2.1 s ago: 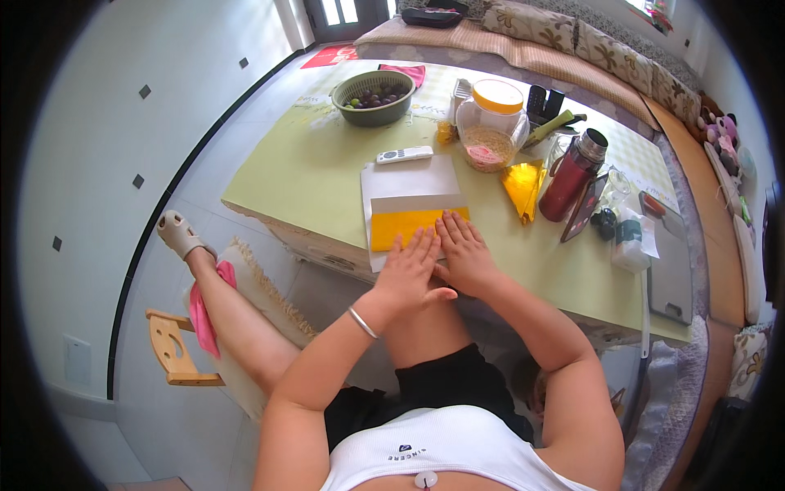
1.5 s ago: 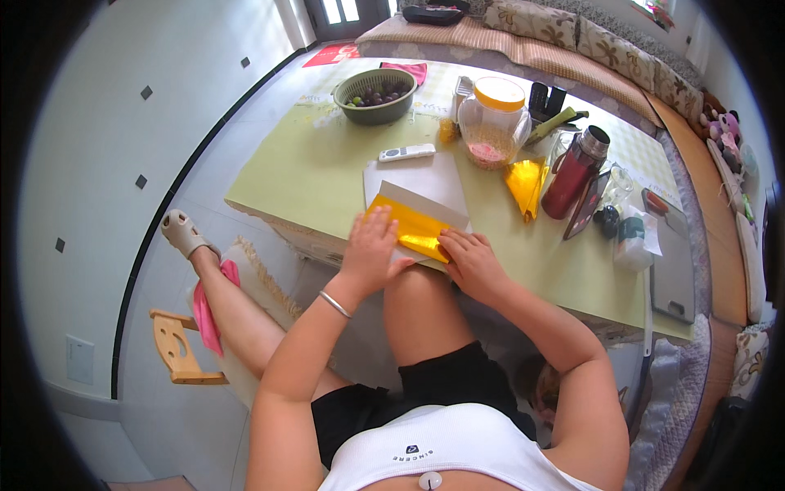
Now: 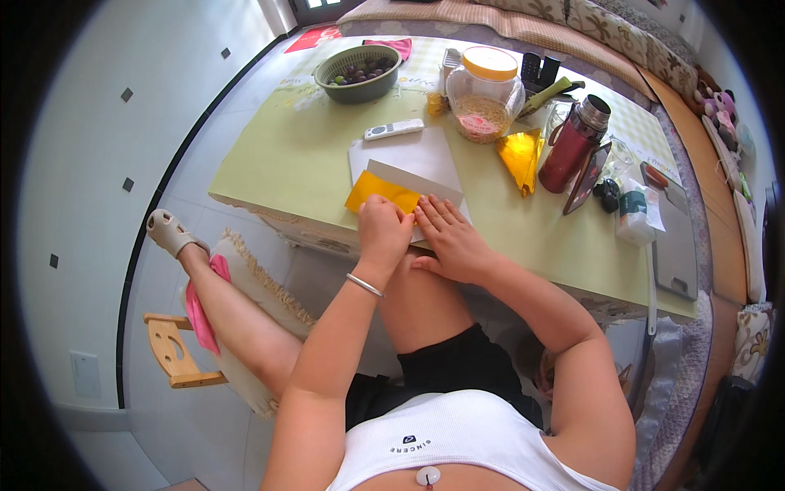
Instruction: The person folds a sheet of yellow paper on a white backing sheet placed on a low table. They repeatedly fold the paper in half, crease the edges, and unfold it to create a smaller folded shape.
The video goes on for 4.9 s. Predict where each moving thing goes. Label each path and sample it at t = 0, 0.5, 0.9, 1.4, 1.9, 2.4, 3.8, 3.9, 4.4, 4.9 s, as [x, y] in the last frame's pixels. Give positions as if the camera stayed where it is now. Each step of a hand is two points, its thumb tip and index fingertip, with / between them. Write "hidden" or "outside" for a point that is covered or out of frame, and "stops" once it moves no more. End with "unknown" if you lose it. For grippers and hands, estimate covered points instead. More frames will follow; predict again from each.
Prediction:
gold foil paper sheet with white back: [395, 194] [396, 200] [395, 212] [400, 208] [398, 211] [397, 212] [412, 211] stops
left hand: [409, 214]/[399, 219] [383, 229]/[383, 220] [365, 235]/[370, 231] [380, 215]/[380, 205] [371, 214]/[364, 193] [376, 223]/[376, 208] [393, 213]/[384, 191] [394, 213]/[388, 194] [405, 225]/[405, 199] [409, 226]/[404, 200]
right hand: [414, 261]/[420, 208] [412, 269]/[405, 222] [433, 228]/[424, 223] [403, 222]/[417, 223] [408, 222]/[405, 208] [407, 224]/[397, 203] [423, 196]/[397, 170] [425, 197]/[401, 179] [433, 213]/[420, 191] [432, 221]/[422, 188]

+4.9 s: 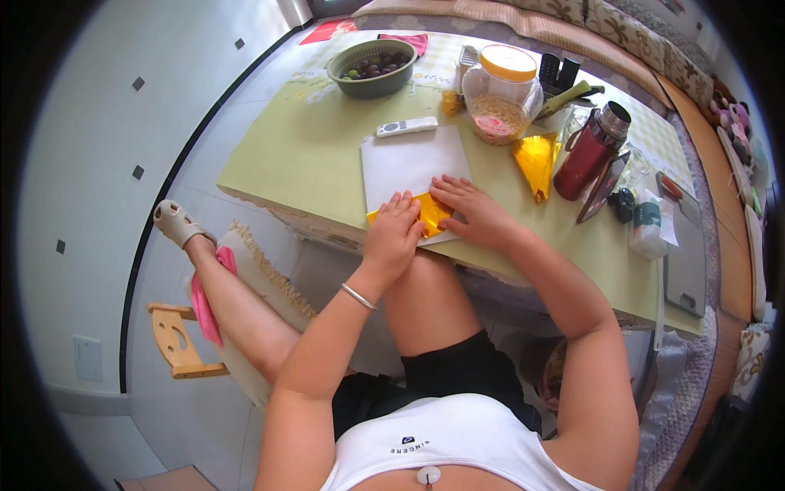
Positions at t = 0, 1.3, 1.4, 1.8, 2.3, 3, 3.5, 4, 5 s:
gold foil paper sheet with white back: [428, 214] [422, 235] [422, 236] [422, 207] [436, 177] [444, 187] [435, 181] stops
left hand: [420, 227]/[416, 200] [390, 248]/[391, 224] [392, 248]/[390, 227] [381, 232]/[381, 224] [383, 207]/[376, 204] [392, 216]/[389, 212] [391, 214]/[386, 209] [388, 215]/[386, 211] [392, 216]/[386, 203]
right hand: [443, 223]/[434, 189] [457, 241]/[444, 215] [455, 239]/[444, 217] [460, 199]/[454, 193] [481, 171]/[487, 152] [488, 167]/[487, 165] [486, 176]/[488, 169] [483, 172]/[484, 164] [486, 170]/[487, 172]

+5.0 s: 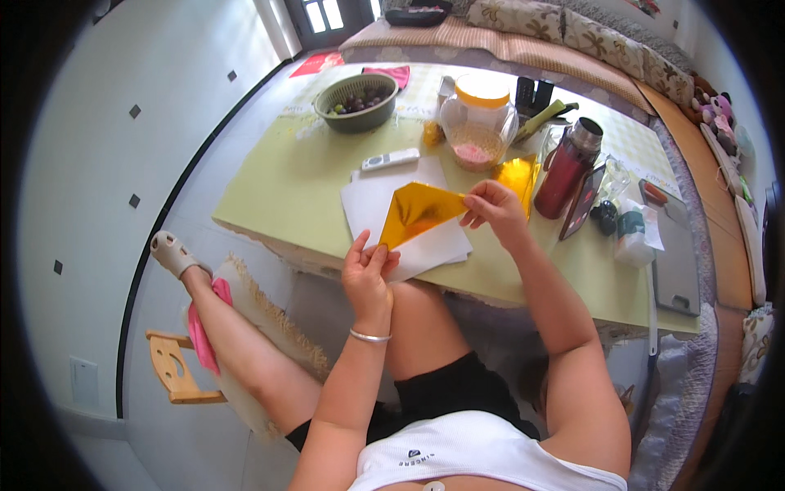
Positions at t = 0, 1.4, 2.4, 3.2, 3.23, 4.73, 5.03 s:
gold foil paper sheet with white back: [418, 211] [421, 215] [422, 217] [422, 213] [422, 212] [411, 240] [410, 242]
left hand: [379, 245]/[372, 233] [382, 244]/[381, 238] [383, 242]/[386, 242] [385, 240]/[386, 240] [385, 239]/[386, 239] [387, 233]/[373, 237] [394, 244]/[375, 242]
right hand: [467, 196]/[468, 198] [465, 202]/[462, 203] [465, 204]/[460, 204] [467, 201]/[465, 200] [468, 200]/[465, 200] [431, 235]/[444, 222] [429, 243]/[445, 225]

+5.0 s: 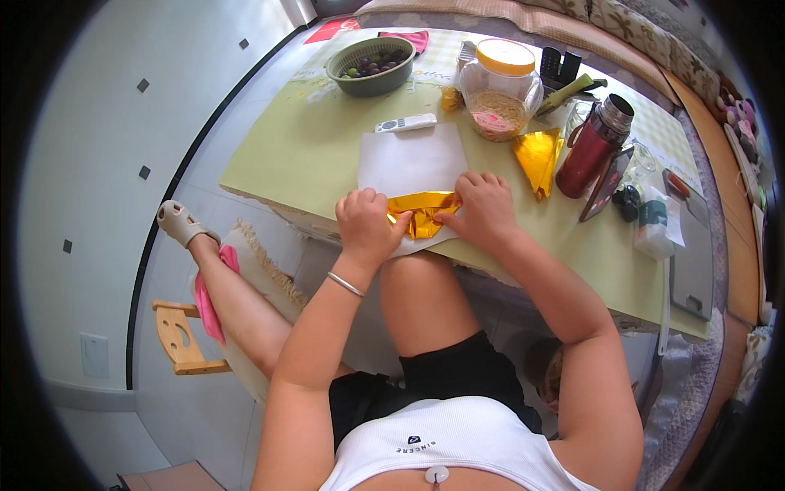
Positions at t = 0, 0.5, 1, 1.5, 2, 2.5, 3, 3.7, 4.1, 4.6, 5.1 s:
gold foil paper sheet with white back: [422, 212] [418, 213] [420, 221] [421, 218] [420, 216] [419, 217] [414, 216] [416, 232] [395, 182] [509, 167] [537, 159]
gold foil paper sheet with white back: [413, 174] [413, 174] [413, 174] [413, 174] [413, 174] [413, 174] [413, 174] [413, 174] [413, 174] [470, 210] [467, 198]
left hand: [405, 213]/[385, 211] [404, 218]/[392, 198] [401, 225]/[415, 201] [399, 227]/[410, 200] [409, 237]/[409, 201] [405, 239]/[401, 199] [373, 229]/[376, 209] [378, 242]/[381, 224] [359, 213]/[360, 210] [475, 196]/[478, 200] [528, 177]/[531, 178]
right hand: [442, 214]/[460, 195] [441, 215]/[441, 192] [448, 216]/[427, 193] [449, 216]/[433, 193] [438, 233]/[435, 192] [432, 240]/[430, 193] [440, 234]/[434, 184] [448, 241]/[433, 221] [449, 198]/[452, 158] [426, 245]/[411, 215] [425, 243]/[408, 210]

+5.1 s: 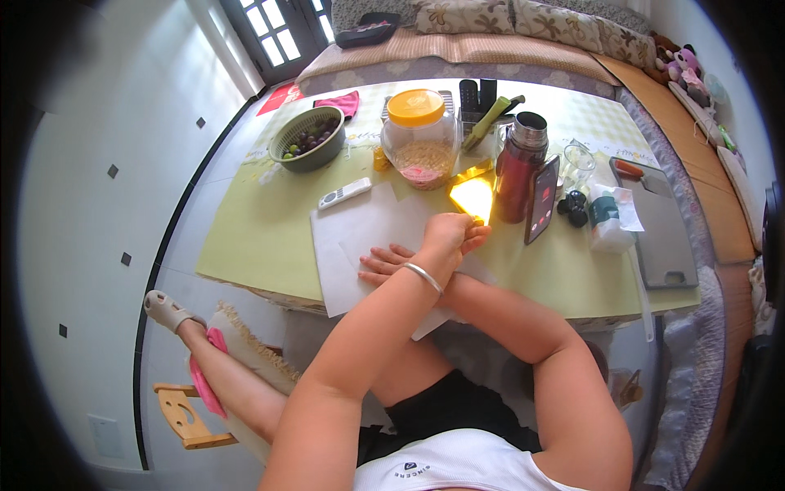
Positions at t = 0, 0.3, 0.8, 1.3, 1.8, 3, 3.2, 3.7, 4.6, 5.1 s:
gold foil paper sheet with white back: [411, 252] [409, 248] [412, 267] [407, 265] [355, 252] [363, 259] [364, 258] [367, 259] stops
left hand: [468, 215]/[473, 216] [464, 205]/[466, 207] [370, 313]/[380, 298] [383, 302]/[395, 290] [321, 288]/[322, 281] [327, 289]/[323, 272] [329, 289]/[331, 281] [333, 292]/[334, 287] [375, 314]/[370, 274] [360, 319]/[352, 275]
right hand: [386, 299]/[363, 272] [389, 303]/[366, 271] [385, 288]/[370, 248] [390, 260]/[378, 226] [414, 281]/[395, 241] [400, 242]/[399, 237] [401, 244]/[400, 237] [404, 243]/[404, 237] [397, 256]/[396, 236] [414, 308]/[403, 256]

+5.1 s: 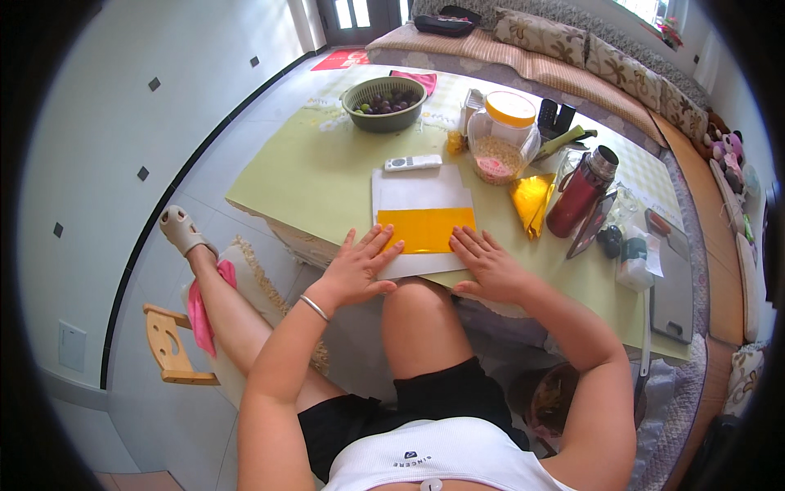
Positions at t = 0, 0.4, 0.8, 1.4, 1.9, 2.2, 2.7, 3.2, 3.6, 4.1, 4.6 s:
gold foil paper sheet with white back: [426, 230] [425, 230] [426, 228] [426, 227] [424, 230] [426, 237] [429, 238] [433, 243] [435, 246] [436, 250] [443, 250]
left hand: [397, 286]/[400, 243] [381, 228]/[375, 208] [385, 232]/[377, 213] [384, 223]/[385, 215] [382, 219]/[382, 222] [384, 226]/[382, 231] [386, 231]/[382, 235] [390, 232]/[387, 237] [388, 241]/[385, 246] [392, 251]/[380, 255] [403, 255]/[432, 241]
right hand: [453, 289]/[454, 238] [458, 271]/[456, 236] [459, 244]/[455, 245] [456, 229]/[462, 209] [467, 216]/[465, 220] [468, 224]/[468, 229] [470, 223]/[471, 228] [475, 229]/[475, 234] [479, 236]/[484, 244] [477, 248]/[485, 252] [481, 247]/[485, 237]

